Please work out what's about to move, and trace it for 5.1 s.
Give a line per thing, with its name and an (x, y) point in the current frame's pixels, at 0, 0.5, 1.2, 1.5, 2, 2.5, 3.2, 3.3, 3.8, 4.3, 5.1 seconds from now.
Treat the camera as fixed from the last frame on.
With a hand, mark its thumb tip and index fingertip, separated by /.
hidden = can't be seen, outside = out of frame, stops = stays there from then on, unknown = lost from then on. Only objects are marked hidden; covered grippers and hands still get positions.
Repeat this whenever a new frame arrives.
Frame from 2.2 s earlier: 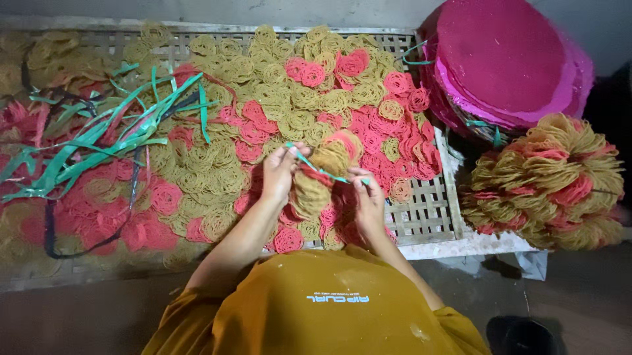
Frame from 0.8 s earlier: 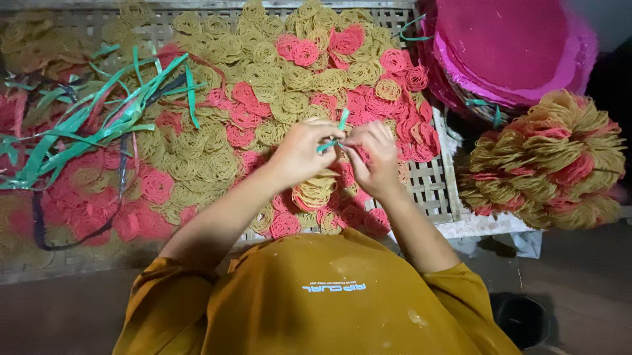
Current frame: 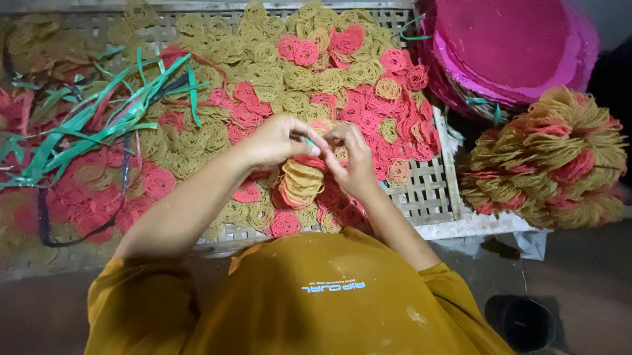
tied bundle of yellow and pink crackers: (306, 173) (309, 172) (317, 166) (304, 170) (302, 166) (353, 159) outside (622, 191) (617, 195) hidden hidden
left hand: (316, 154)/(323, 148) (315, 139)/(320, 136) (299, 142)/(321, 154) (274, 136)/(312, 144) (252, 132)/(289, 138) (353, 148)/(368, 145) (296, 143)/(308, 140) (301, 147)/(313, 144) (289, 159)/(298, 153) (266, 208)/(268, 192) (238, 205)/(236, 188)
right hand: (326, 149)/(331, 137) (330, 150)/(337, 152) (329, 171)/(330, 172) (337, 170)/(350, 153) (345, 161)/(348, 133) (408, 165)/(369, 149) outside (609, 174)/outside (580, 211)/(626, 207) (342, 166)/(341, 157) (213, 88)/(201, 75)

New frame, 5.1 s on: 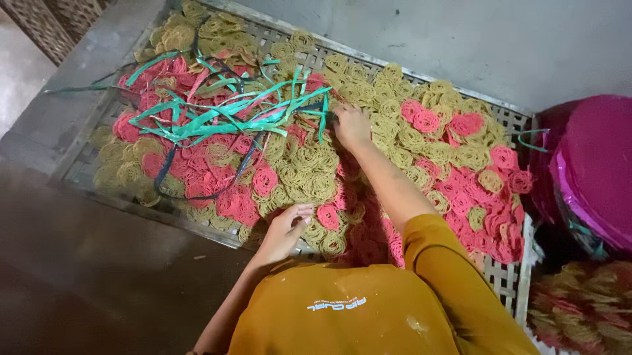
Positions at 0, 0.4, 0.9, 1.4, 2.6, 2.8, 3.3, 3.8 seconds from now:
green plastic strip: hidden hidden (294, 104) (380, 100) (377, 261) (375, 253) (385, 274) (388, 269)
left hand: (305, 223)/(309, 207) (312, 214)/(316, 199) (301, 185)/(303, 171) (330, 146)/(314, 109) (403, 212)/(403, 207) (405, 216)/(404, 206) (402, 228)/(400, 222) (405, 231)/(405, 218)
right hand: (331, 118)/(327, 104) (332, 117)/(332, 106) (328, 112)/(327, 110) (429, 81)/(428, 74) (405, 222)/(407, 214) (405, 221)/(411, 214) (416, 229)/(412, 227) (405, 231)/(416, 228)

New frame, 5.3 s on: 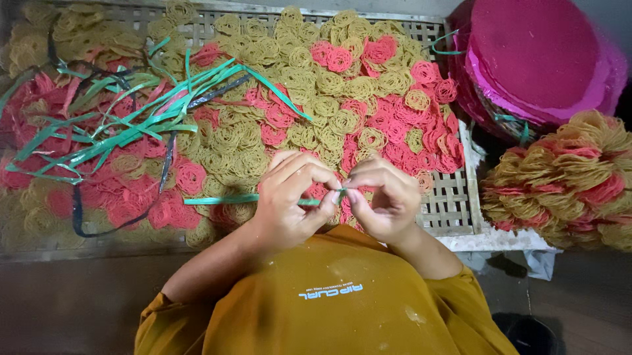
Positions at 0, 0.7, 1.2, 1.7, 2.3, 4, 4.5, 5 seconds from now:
green plastic strip: (311, 202) (335, 209) (335, 201) (331, 205) (338, 175) hidden (479, 145) (405, 172)
left hand: (336, 192)/(330, 185) (332, 192)/(327, 180) (334, 186)/(324, 174) (330, 186)/(322, 179) (333, 180)/(329, 174) unknown
right hand: (347, 189)/(352, 182) (348, 187)/(346, 180) (343, 182)/(346, 178) (344, 180)/(349, 173) (339, 184)/(341, 171) unknown

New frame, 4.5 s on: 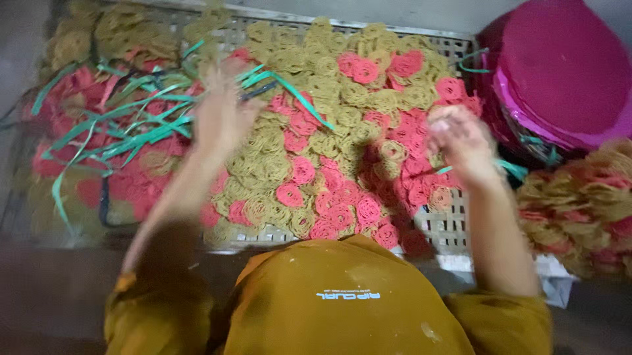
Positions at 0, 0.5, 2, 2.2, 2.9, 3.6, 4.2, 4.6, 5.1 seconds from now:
green plastic strip: (504, 167) (424, 188) (427, 187) (425, 196) (413, 202) (413, 203) (426, 196) (427, 195) (418, 200)
yellow coiled cracker: hidden hidden (337, 135) (343, 161) (343, 167) (350, 176) (370, 195) hidden hidden
left hand: (250, 98)/(234, 73) (330, 199)/(333, 195) (345, 134)/(350, 122) (336, 157)/(343, 140) (332, 165)/(339, 150) (339, 180)/(349, 169) (360, 183)/(368, 181) (347, 158)/(360, 142) (348, 160)/(348, 151)
right hand: (441, 131)/(441, 119) (335, 199)/(333, 172) (395, 205)/(394, 205) (371, 191)/(372, 192) (352, 185)/(352, 184) (352, 180)/(356, 180) (387, 197)/(385, 183) (378, 171)/(377, 170) (366, 175)/(365, 173)

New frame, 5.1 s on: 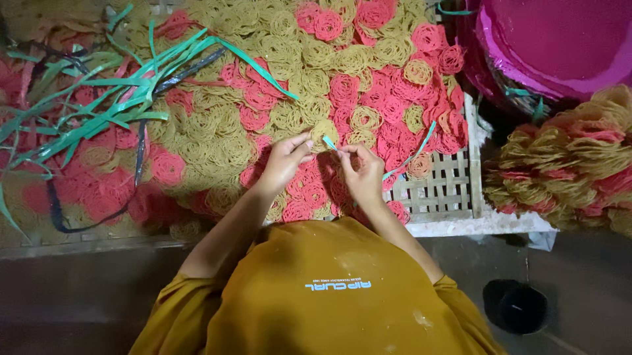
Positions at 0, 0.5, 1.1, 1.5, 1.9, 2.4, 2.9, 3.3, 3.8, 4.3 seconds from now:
green plastic strip: (397, 171) (397, 170) (388, 173) (405, 162) (406, 163) (400, 169) (404, 164) (410, 159) (410, 163) (403, 170)
yellow coiled cracker: (324, 135) (330, 141) (349, 176) hidden hidden hidden hidden hidden hidden hidden
yellow coiled cracker: (364, 118) (364, 118) (364, 118) (365, 119) (358, 123) (359, 138) (358, 159) hidden hidden hidden
yellow coiled cracker: hidden hidden hidden hidden hidden hidden hidden hidden (352, 125) (351, 143)
left hand: (319, 134)/(320, 122) (320, 151)/(327, 135) (341, 163)/(355, 153) (368, 132)/(376, 121) (366, 114)/(373, 103) (353, 125)/(365, 113) (359, 151)/(369, 146) (374, 148)/(386, 135) (354, 127)/(357, 115) (347, 148)/(356, 132)
right hand: (340, 148)/(339, 146) (341, 149)/(342, 148) (371, 175)/(362, 165) (372, 144)/(368, 146) (364, 138)/(351, 146) (344, 144)/(338, 156) (361, 157)/(360, 150) (380, 160)/(379, 156) (369, 154)/(369, 156) (352, 149)/(355, 150)

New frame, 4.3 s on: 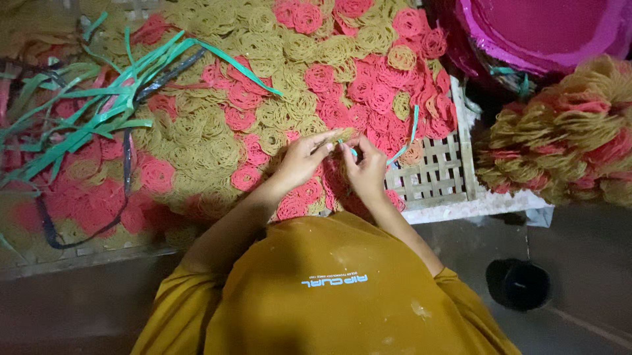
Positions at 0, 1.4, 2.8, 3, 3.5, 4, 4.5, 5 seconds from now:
yellow coiled cracker: hidden (313, 130) (352, 171) (349, 172) hidden hidden hidden hidden
yellow coiled cracker: hidden hidden (301, 100) (304, 98) (316, 128) (322, 137) (326, 139) (327, 139)
left hand: (337, 140)/(345, 124) (305, 114)/(317, 109) (293, 111)/(319, 85) (301, 97)/(312, 87) (308, 127)/(311, 117) (312, 142)/(315, 130) (314, 144)/(319, 132) (319, 150)/(324, 133)
right hand: (342, 141)/(345, 142) (338, 146)/(336, 148) (365, 156)/(354, 155) (356, 153)/(349, 149) (331, 145)/(332, 144) (336, 144)/(339, 145) (332, 144)/(335, 146) (330, 143)/(331, 148)

